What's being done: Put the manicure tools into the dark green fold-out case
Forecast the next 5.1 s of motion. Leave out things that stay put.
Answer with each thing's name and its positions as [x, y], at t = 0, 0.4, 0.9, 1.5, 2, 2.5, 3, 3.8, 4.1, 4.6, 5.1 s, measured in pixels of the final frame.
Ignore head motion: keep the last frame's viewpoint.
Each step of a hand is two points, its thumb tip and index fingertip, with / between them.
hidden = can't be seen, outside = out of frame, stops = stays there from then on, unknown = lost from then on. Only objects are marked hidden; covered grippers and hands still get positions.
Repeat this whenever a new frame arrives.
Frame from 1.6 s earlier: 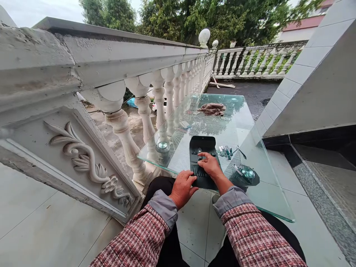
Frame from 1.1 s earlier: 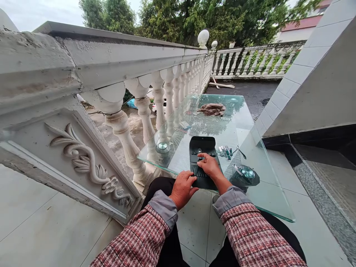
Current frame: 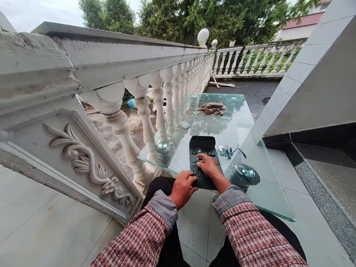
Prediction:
dark green fold-out manicure case: [202, 161] [202, 161] [197, 169] [199, 171] [198, 171] [198, 170] [199, 170] [201, 172] stops
slim green tool with a small steel tip: [196, 165] [196, 165] [194, 171] [191, 174] [190, 177] [189, 181] [187, 179] [191, 183] stops
flat steel nail file with a green handle: hidden hidden hidden hidden hidden hidden hidden hidden [237, 170] [226, 169] [215, 174]
left hand: [197, 189]/[197, 180] [198, 186]/[194, 179] [197, 187]/[193, 186] [188, 189]/[188, 186] [187, 180]/[188, 186] [187, 180]/[188, 186] [188, 180]/[188, 184] [191, 180]/[191, 187] [191, 181]/[191, 188] [198, 189]/[193, 187] [197, 191]/[193, 187]
right hand: [198, 164]/[196, 157] [198, 163]/[197, 157] [195, 169]/[196, 164] [192, 172]/[193, 167] [193, 169]/[190, 171] [191, 173]/[188, 175] [239, 162]/[237, 163] [241, 174]/[241, 177] [240, 174]/[239, 176] [225, 169]/[222, 168] [212, 170]/[214, 158]

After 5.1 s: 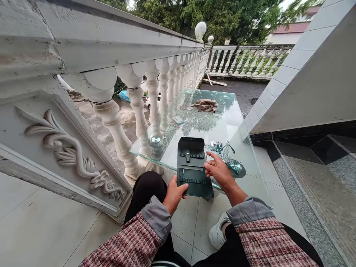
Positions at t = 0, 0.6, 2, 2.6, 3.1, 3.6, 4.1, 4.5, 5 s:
flat steel nail file with a green handle: [207, 168] [192, 167] [195, 168] [194, 170] [197, 169] [196, 172] [194, 178] [193, 184] [193, 181]
right hand: [204, 164]/[206, 153] [190, 165]/[191, 160] [194, 165]/[195, 162] [194, 168]/[193, 165] [197, 165]/[197, 163] [195, 169]/[195, 166] [195, 170]/[194, 172] [195, 174]/[194, 174] [195, 180]/[193, 174]

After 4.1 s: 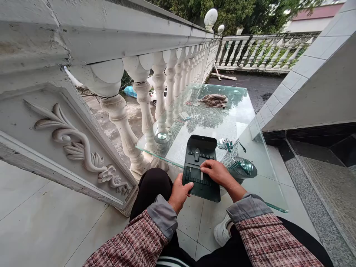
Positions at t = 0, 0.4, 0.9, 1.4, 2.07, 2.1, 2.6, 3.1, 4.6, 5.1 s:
slim green manicure tool: hidden hidden hidden hidden hidden hidden hidden [240, 165] [222, 158] [211, 165]
right hand: [202, 168]/[201, 170] [203, 172]/[201, 172] [203, 178]/[200, 172] [203, 189]/[201, 177] [204, 185]/[200, 172] [205, 184]/[201, 172] [241, 164]/[241, 166] [241, 165]/[240, 166] [221, 159]/[223, 149] [207, 166]/[209, 154]

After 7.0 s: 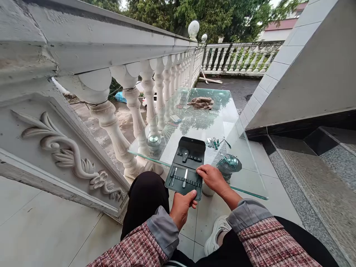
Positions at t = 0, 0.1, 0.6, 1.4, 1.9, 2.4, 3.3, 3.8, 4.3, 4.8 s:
thin dark green manicure pick: hidden hidden hidden [227, 156] [227, 153] [250, 155] [199, 172] [198, 176] stops
left hand: [198, 191]/[194, 189] [197, 189]/[193, 188] [196, 189]/[194, 190] [201, 194]/[197, 193] [200, 194]/[197, 196] [202, 194]/[198, 196] [199, 192]/[196, 191] [197, 191]/[196, 193] [198, 191]/[196, 193] [199, 192]/[198, 196]
right hand: [198, 171]/[196, 174] [199, 172]/[196, 174] [216, 164]/[210, 158] [227, 160]/[226, 161] [229, 157]/[227, 154] [246, 154]/[248, 155] [196, 169]/[200, 173] [195, 174]/[200, 177] [195, 175]/[201, 178] [198, 170]/[198, 170]

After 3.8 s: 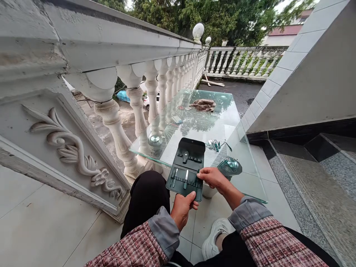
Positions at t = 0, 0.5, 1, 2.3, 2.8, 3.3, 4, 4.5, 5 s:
thin dark green manicure pick: [199, 177] [198, 178] [200, 177] [201, 183] [201, 183] [201, 184] [202, 185] [200, 186] [201, 188]
slim green tool with a steel end: hidden hidden hidden hidden [228, 163] [225, 162] [207, 174] [197, 170] [197, 171]
left hand: [197, 192]/[196, 194] [199, 192]/[196, 193] [199, 193]/[198, 197] [199, 192]/[198, 197] [200, 192]/[200, 200] [189, 185]/[192, 191] [191, 187]/[192, 191] stops
right hand: [196, 175]/[201, 178] [196, 175]/[202, 179] [199, 171]/[198, 171] [208, 169]/[205, 168] [227, 162]/[227, 164] [228, 164]/[226, 164] [205, 172]/[205, 172] [196, 170]/[197, 164] [197, 167]/[198, 163]

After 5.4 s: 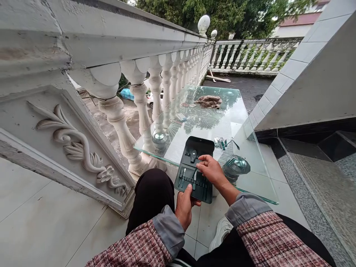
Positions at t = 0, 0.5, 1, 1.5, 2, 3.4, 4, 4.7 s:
slim green tool with a steel end: [196, 169] [191, 171] [190, 175] stops
thin dark manicure stick: hidden hidden hidden hidden [228, 163] [224, 172] [223, 168] [195, 168]
right hand: [197, 164]/[198, 161] [192, 165]/[191, 165] [193, 170]/[188, 169] [240, 152]/[236, 151] [233, 164]/[226, 161] [224, 175]/[224, 167] [220, 173]/[220, 171] [193, 166]/[192, 158]

